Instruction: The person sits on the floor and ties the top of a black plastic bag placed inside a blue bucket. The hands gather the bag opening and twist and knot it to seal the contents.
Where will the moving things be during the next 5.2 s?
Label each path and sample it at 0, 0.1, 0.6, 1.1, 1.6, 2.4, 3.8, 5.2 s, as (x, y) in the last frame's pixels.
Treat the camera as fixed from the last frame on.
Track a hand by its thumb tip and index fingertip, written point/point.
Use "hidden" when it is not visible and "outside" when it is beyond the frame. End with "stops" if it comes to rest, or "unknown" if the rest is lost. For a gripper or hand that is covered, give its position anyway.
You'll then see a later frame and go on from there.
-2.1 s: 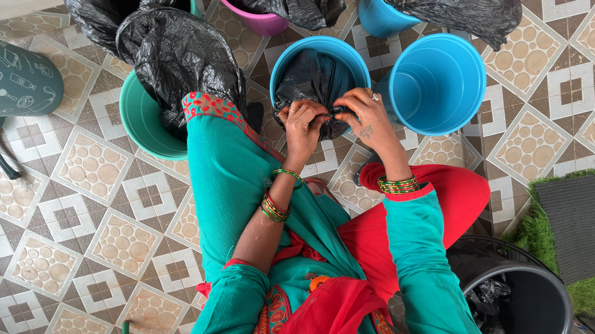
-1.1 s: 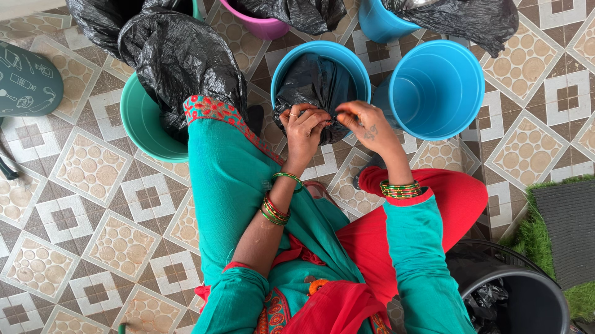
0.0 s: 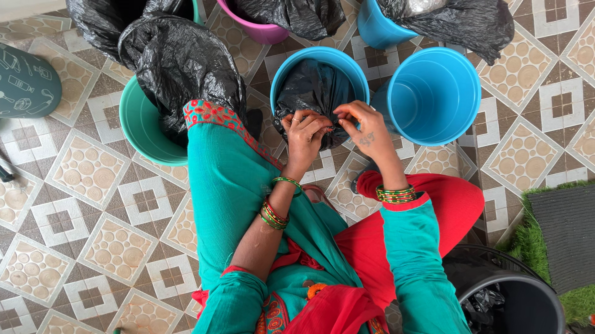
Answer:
black plastic garbage bag: (312, 94) (313, 94) (313, 94) (312, 91) (312, 92) (313, 91) (310, 94) (316, 114)
left hand: (329, 127)/(330, 125) (330, 128)/(330, 125) (329, 126)/(327, 122) (326, 123)/(324, 116) (327, 126)/(327, 121) (329, 126)/(327, 117) (328, 124)/(326, 119) (347, 114)/(352, 108)

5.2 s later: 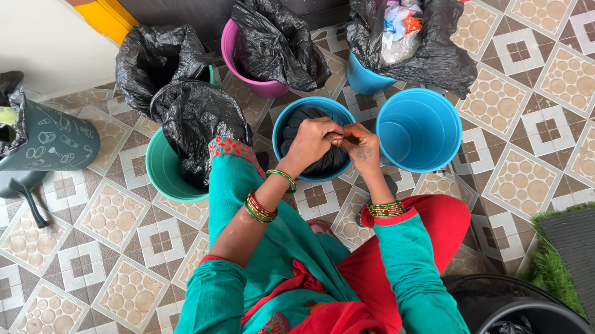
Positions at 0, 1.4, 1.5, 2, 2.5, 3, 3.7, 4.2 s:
black plastic garbage bag: (311, 137) (307, 120) (308, 120) (310, 121) (309, 131) stops
left hand: (337, 136)/(341, 130) (346, 147)/(347, 119) (339, 143)/(346, 125) (335, 138)/(336, 127) (345, 144)/(340, 128) (352, 142)/(350, 137) (344, 127)/(343, 135) (343, 129)/(342, 133)
right hand: (334, 140)/(337, 134) (336, 133)/(339, 129) (334, 136)/(336, 130) (340, 137)/(337, 132) (343, 132)/(343, 127) (348, 132)/(352, 124) (350, 126)/(363, 105) (348, 122)/(368, 105)

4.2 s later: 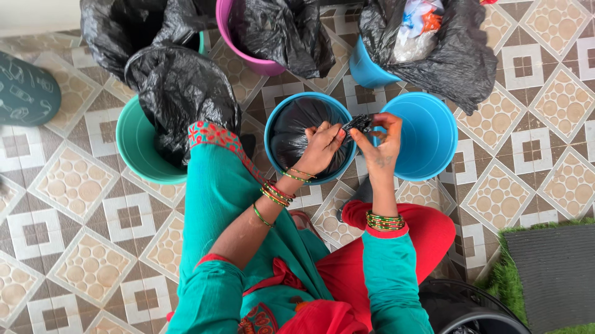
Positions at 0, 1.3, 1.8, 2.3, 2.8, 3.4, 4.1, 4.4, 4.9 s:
left hand: (343, 135)/(342, 138) (339, 137)/(339, 135) (347, 147)/(351, 148) (348, 152)/(350, 153) (350, 142)/(349, 154) (345, 143)/(347, 141) (347, 139)/(348, 138) (348, 145)/(347, 145) (348, 141)/(353, 145)
right hand: (352, 130)/(375, 115) (368, 130)/(377, 116) (356, 136)/(364, 132) (344, 148)/(354, 125) (353, 141)/(357, 137) (350, 141)/(354, 128) (353, 142)/(361, 122) (351, 133)/(353, 133) (349, 139)/(353, 138)

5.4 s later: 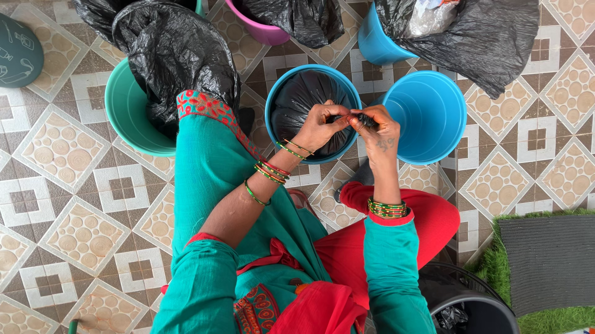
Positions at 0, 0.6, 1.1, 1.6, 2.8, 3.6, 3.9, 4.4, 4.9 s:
black plastic garbage bag: (311, 109) (311, 109) (312, 110) (312, 109) (319, 126) (317, 127) stops
left hand: (350, 122)/(352, 119) (356, 123)/(355, 131) (351, 114)/(348, 121) (355, 137)/(353, 122) (346, 135)/(348, 139) (348, 126)/(346, 136) (348, 130)/(351, 138) (345, 131)/(347, 137) (342, 131)/(345, 135)
right hand: (348, 120)/(353, 115) (357, 119)/(366, 117) (355, 124)/(368, 107) (357, 113)/(359, 115) (379, 118)/(378, 120) (360, 117)/(366, 110) (361, 117)/(359, 119) (364, 137)/(361, 142) (369, 148)/(363, 142)

